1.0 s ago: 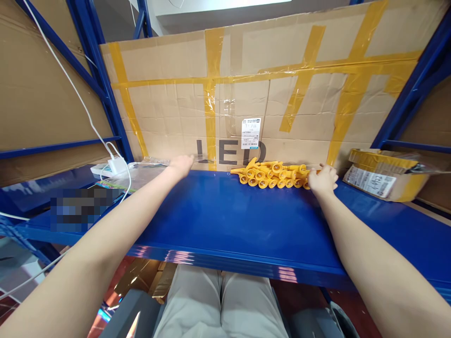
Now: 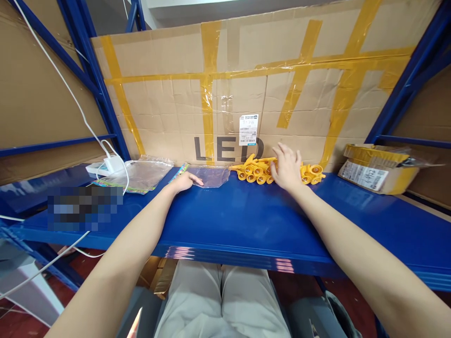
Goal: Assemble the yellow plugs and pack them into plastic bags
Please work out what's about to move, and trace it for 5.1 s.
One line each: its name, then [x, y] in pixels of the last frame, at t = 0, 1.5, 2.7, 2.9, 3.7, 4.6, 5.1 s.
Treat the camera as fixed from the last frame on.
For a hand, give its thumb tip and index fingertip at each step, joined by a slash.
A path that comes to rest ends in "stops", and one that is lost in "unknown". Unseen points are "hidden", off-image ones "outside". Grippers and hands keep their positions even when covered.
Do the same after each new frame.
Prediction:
clear plastic bag: [204, 177] [198, 178] [214, 182] [215, 182] [224, 186] [226, 187] [216, 183]
yellow plastic plug: [241, 168] [233, 166] [221, 187] [221, 185] [216, 187] [213, 190] [204, 185]
left hand: [193, 185]/[203, 186] [212, 186]/[211, 187] [195, 173]/[194, 171] [189, 176]/[191, 177] [198, 178]/[202, 178] [209, 181]/[213, 183] [199, 178]/[203, 181]
right hand: [274, 163]/[272, 148] [243, 172]/[243, 167] [232, 192]/[230, 189] [231, 190]/[230, 189] [227, 194]/[225, 185] [219, 194]/[215, 187] [222, 177]/[219, 179]

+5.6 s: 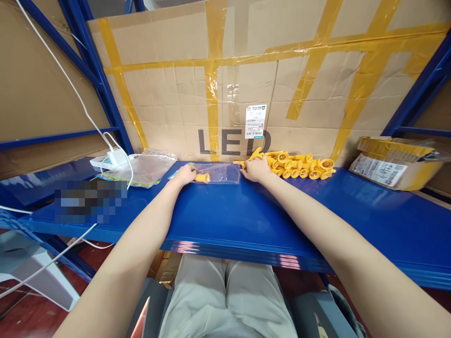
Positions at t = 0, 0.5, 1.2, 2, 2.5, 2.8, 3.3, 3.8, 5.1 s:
clear plastic bag: [211, 174] [212, 174] [216, 176] [229, 184] [229, 183] [228, 183] [222, 176] stops
yellow plastic plug: [201, 177] [201, 177] [205, 180] [219, 188] [219, 187] [218, 186] [210, 182] stops
yellow plastic plug: [241, 163] [243, 161] [241, 175] [231, 175] [228, 174] [226, 174] [215, 171] stops
left hand: [194, 172]/[198, 173] [194, 171]/[198, 173] [200, 172]/[204, 171] [217, 179]/[223, 174] [218, 178]/[222, 175] [216, 179]/[221, 175] [202, 178]/[211, 174] [201, 176]/[206, 171] [201, 176]/[207, 174]
right hand: [241, 169]/[247, 168] [248, 163]/[249, 163] [251, 177]/[248, 171] [238, 181]/[234, 174] [237, 183]/[235, 171] [237, 182]/[234, 172] [259, 168]/[257, 158] [263, 170]/[259, 165] [249, 170]/[244, 166]

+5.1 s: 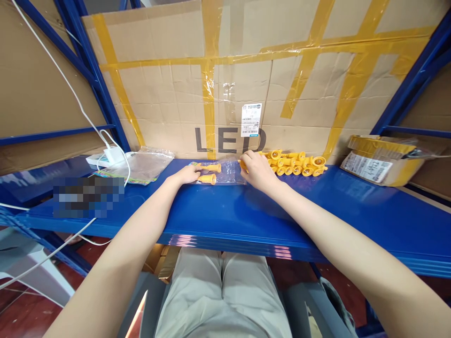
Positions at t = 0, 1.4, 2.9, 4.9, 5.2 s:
clear plastic bag: [217, 174] [219, 176] [223, 183] [216, 173] [215, 173]
yellow plastic plug: [210, 168] [213, 169] [216, 176] [208, 169] [207, 169]
yellow plastic plug: [244, 165] [236, 175] [228, 173] [216, 172] [215, 172]
left hand: [198, 174]/[204, 171] [207, 169]/[212, 165] [208, 167]/[205, 166] [203, 165]/[203, 162] [204, 165]/[204, 162]
right hand: [244, 167]/[240, 164] [245, 177]/[240, 176] [237, 177]/[234, 175] [253, 172]/[252, 166] [251, 171]/[249, 166]

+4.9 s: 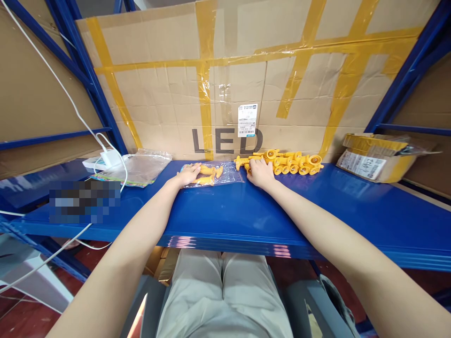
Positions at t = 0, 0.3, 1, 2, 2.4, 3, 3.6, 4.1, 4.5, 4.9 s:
yellow plastic plug: [244, 162] [243, 162] [247, 155] [249, 153] [243, 154] [244, 164] [241, 179] [241, 177] [242, 172] [236, 177]
right hand: [250, 172]/[249, 166] [248, 171]/[247, 166] [252, 158]/[258, 156] [257, 155]/[262, 154] [257, 156]/[259, 154] [246, 166]/[242, 163] [245, 178]/[236, 176] [248, 177]/[238, 174] [253, 173]/[246, 173] [243, 179]/[242, 180]

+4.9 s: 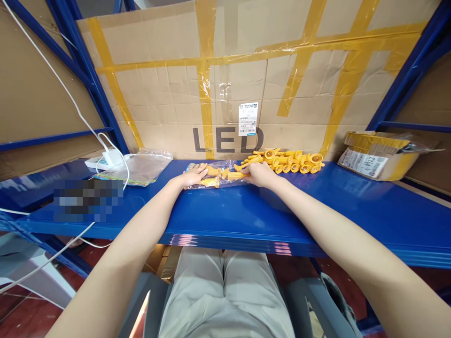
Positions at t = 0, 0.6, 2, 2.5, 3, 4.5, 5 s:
yellow plastic plug: [212, 171] [212, 171] [210, 170] [209, 169] [203, 168] hidden [208, 170]
yellow plastic plug: [220, 174] [219, 174] [211, 176] [210, 175] [204, 174] hidden [209, 175]
yellow plastic plug: [237, 176] [229, 175] [220, 178] [219, 178] [213, 175] hidden [218, 176]
yellow plastic plug: hidden hidden [243, 165] [243, 165] [243, 165] [261, 137] [246, 162]
left hand: [208, 168]/[207, 164] [209, 167]/[208, 163] [206, 162]/[206, 161] [206, 163]/[206, 163] [198, 162]/[198, 162] unknown
right hand: [244, 178]/[242, 178] [237, 178]/[233, 176] [227, 181]/[224, 180] [230, 181]/[224, 179] [248, 170]/[245, 162] [254, 146]/[252, 144] [246, 161]/[247, 158]

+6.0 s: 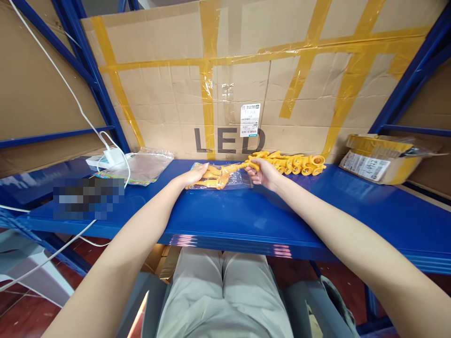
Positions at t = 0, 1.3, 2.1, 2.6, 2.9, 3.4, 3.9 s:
clear plastic bag: [219, 177] [221, 179] [215, 177] [217, 179] [218, 182] [226, 190] [227, 189]
yellow plastic plug: [209, 183] [213, 184] [209, 183] [207, 189] [211, 194] [236, 202] [238, 202]
yellow plastic plug: [212, 170] [214, 171] [210, 170] [209, 176] [211, 181] [214, 192] [214, 192]
yellow plastic plug: [213, 176] [215, 177] [212, 175] [216, 178] [219, 180] [224, 187] [224, 187]
yellow plastic plug: [222, 180] [226, 183] [220, 181] [224, 181] [228, 183] [236, 188] [237, 187]
yellow plastic plug: [237, 168] [229, 174] [224, 174] [228, 172] [229, 173] [231, 177] [231, 177]
left hand: [209, 163]/[209, 163] [209, 156]/[215, 161] [205, 165]/[204, 159] [210, 165]/[208, 171] [218, 169]/[211, 166] [216, 170]/[213, 173] [217, 166]/[211, 179]
right hand: [250, 161]/[249, 167] [236, 176]/[236, 175] [232, 168]/[236, 176] [245, 170]/[248, 173] [247, 166]/[252, 170] [245, 172]/[246, 168] [242, 167]/[242, 171]

